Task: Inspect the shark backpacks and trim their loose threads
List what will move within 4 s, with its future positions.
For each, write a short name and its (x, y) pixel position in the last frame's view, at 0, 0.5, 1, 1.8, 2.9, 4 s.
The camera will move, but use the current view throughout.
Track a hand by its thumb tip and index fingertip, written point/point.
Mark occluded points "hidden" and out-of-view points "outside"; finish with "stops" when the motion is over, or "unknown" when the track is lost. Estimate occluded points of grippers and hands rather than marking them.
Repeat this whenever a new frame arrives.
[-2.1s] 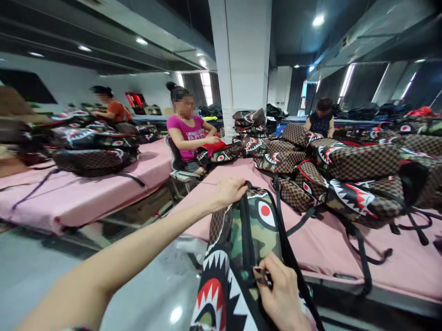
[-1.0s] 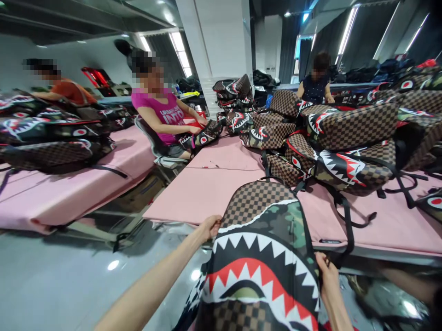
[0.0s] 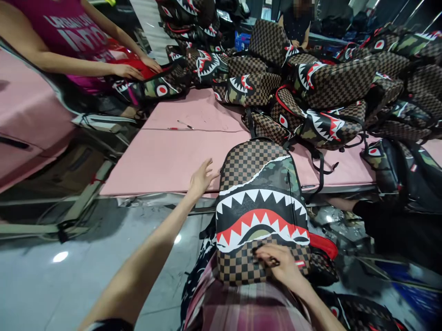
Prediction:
checkered camo shark backpack: (261, 213) (256, 210) (262, 212) (260, 222) (257, 212) (257, 212)
small black thread snips: (266, 257) (315, 238) (323, 205) (293, 226) hidden (260, 234)
left hand: (216, 177)/(216, 178) (222, 180)/(218, 188) (287, 194)/(278, 203) (268, 201)/(270, 181) (241, 249)/(244, 257) (243, 253)/(253, 250)
right hand: (268, 252)/(260, 255) (303, 231)/(299, 227) (307, 201)/(299, 196) (275, 236)/(282, 238) (272, 248)/(265, 248) (264, 234)/(255, 240)

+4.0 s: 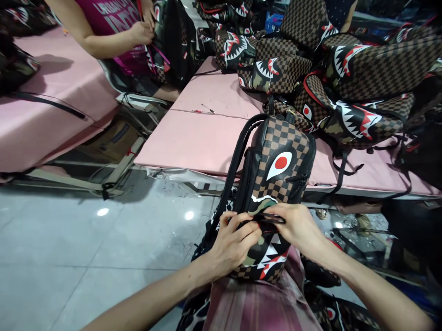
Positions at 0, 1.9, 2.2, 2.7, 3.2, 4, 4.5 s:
checkered camo shark backpack: (271, 198) (274, 196) (269, 193) (273, 200) (282, 200) (276, 195) (278, 199)
small black thread snips: (271, 219) hidden hidden (298, 218) (316, 230) (299, 225) (290, 221)
left hand: (253, 233)/(263, 233) (238, 176)/(238, 174) (276, 165)/(286, 150) (283, 195)/(309, 174) (298, 197)/(307, 187) (263, 232)/(269, 241) (267, 186)/(262, 169)
right hand: (275, 220)/(266, 223) (323, 216)/(316, 195) (306, 239)/(293, 225) (308, 216)/(286, 209) (304, 228)/(300, 225) (294, 247)/(286, 244) (293, 209)/(285, 202)

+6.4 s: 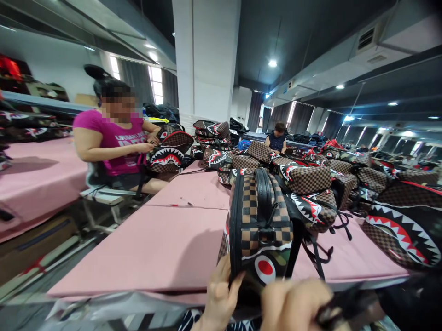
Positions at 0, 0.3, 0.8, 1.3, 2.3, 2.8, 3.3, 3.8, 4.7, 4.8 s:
checkered camo shark backpack: (261, 234) (256, 237) (259, 245) (250, 244) (249, 254) (247, 254) (233, 245) (231, 251) (238, 267) (242, 269)
small black thread snips: hidden (302, 226) (321, 220) (314, 213) (302, 234) (306, 211) (276, 186) (273, 189) (267, 195) (274, 194)
left hand: (236, 270)/(240, 252) (244, 274)/(245, 250) (252, 287)/(252, 260) (196, 216)/(201, 206) (250, 241)/(253, 205) (255, 235)/(256, 198) (256, 243)/(251, 199) (264, 286)/(247, 232) (237, 194)/(228, 209) (235, 193)/(228, 207)

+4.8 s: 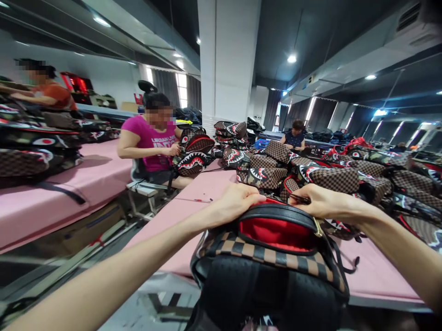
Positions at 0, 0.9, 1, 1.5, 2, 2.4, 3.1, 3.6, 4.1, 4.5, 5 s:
checkered camo shark backpack: (271, 271) (279, 253) (277, 249) (282, 244) (275, 245) (282, 250) (302, 248) (266, 308) (263, 306) (265, 305) (265, 303)
small black thread snips: (301, 199) (344, 197) (349, 196) (328, 221) (318, 219) (333, 228) (304, 262) (291, 278) (292, 275) (311, 312) (310, 312)
left hand: (261, 196)/(254, 209) (294, 225)/(273, 222) (292, 208)/(270, 204) (305, 194)/(277, 203) (251, 207)/(240, 224) (280, 220)/(279, 230) (279, 222)/(295, 223) (251, 265)/(260, 275) (247, 266)/(259, 278) (236, 301)/(251, 310) (238, 298)/(257, 308)
right hand: (287, 210)/(294, 218) (306, 183)/(301, 191) (322, 189)/(315, 198) (307, 225)/(295, 212) (297, 219)/(291, 213) (309, 229)/(301, 226) (354, 240)/(336, 225) (281, 273)/(282, 282) (286, 274)/(286, 283) (300, 317)/(302, 326) (295, 314)/(298, 320)

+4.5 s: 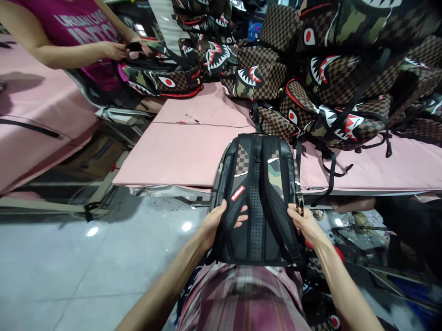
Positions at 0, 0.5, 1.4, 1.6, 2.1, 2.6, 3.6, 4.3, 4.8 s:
checkered camo shark backpack: (257, 202) (258, 201) (262, 169) (264, 166) (271, 167) (274, 180) (263, 203) (259, 193) (258, 203)
small black thread snips: (299, 206) (298, 206) (309, 160) (306, 161) (322, 172) (330, 176) (326, 190) (318, 187) (319, 188)
left hand: (230, 201)/(244, 205) (233, 199)/(250, 204) (285, 119)/(288, 118) (291, 122)/(292, 126) (296, 125)/(284, 126) (298, 127)/(285, 131) (230, 165)/(228, 156) (216, 140)/(227, 144) (218, 140)/(230, 142)
right hand: (288, 209)/(290, 213) (284, 208)/(286, 209) (298, 161)/(297, 164) (297, 163)/(293, 162) (312, 168)/(304, 175) (319, 172)/(309, 176) (312, 187)/(304, 190) (305, 188)/(298, 190) unknown

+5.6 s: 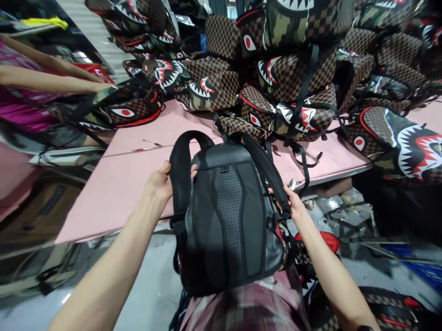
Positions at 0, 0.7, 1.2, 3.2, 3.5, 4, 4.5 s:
small black thread snips: (291, 186) (289, 186) (295, 187) hidden (247, 191) (240, 172) (231, 175)
left hand: (167, 161)/(183, 159) (168, 161)/(182, 159) (164, 163)/(179, 161) (224, 185)/(231, 184) (229, 180)/(228, 185) (222, 180)/(224, 185) (221, 181)/(224, 184)
right hand: (281, 184)/(273, 188) (280, 187)/(272, 189) (284, 189)/(285, 189) unknown

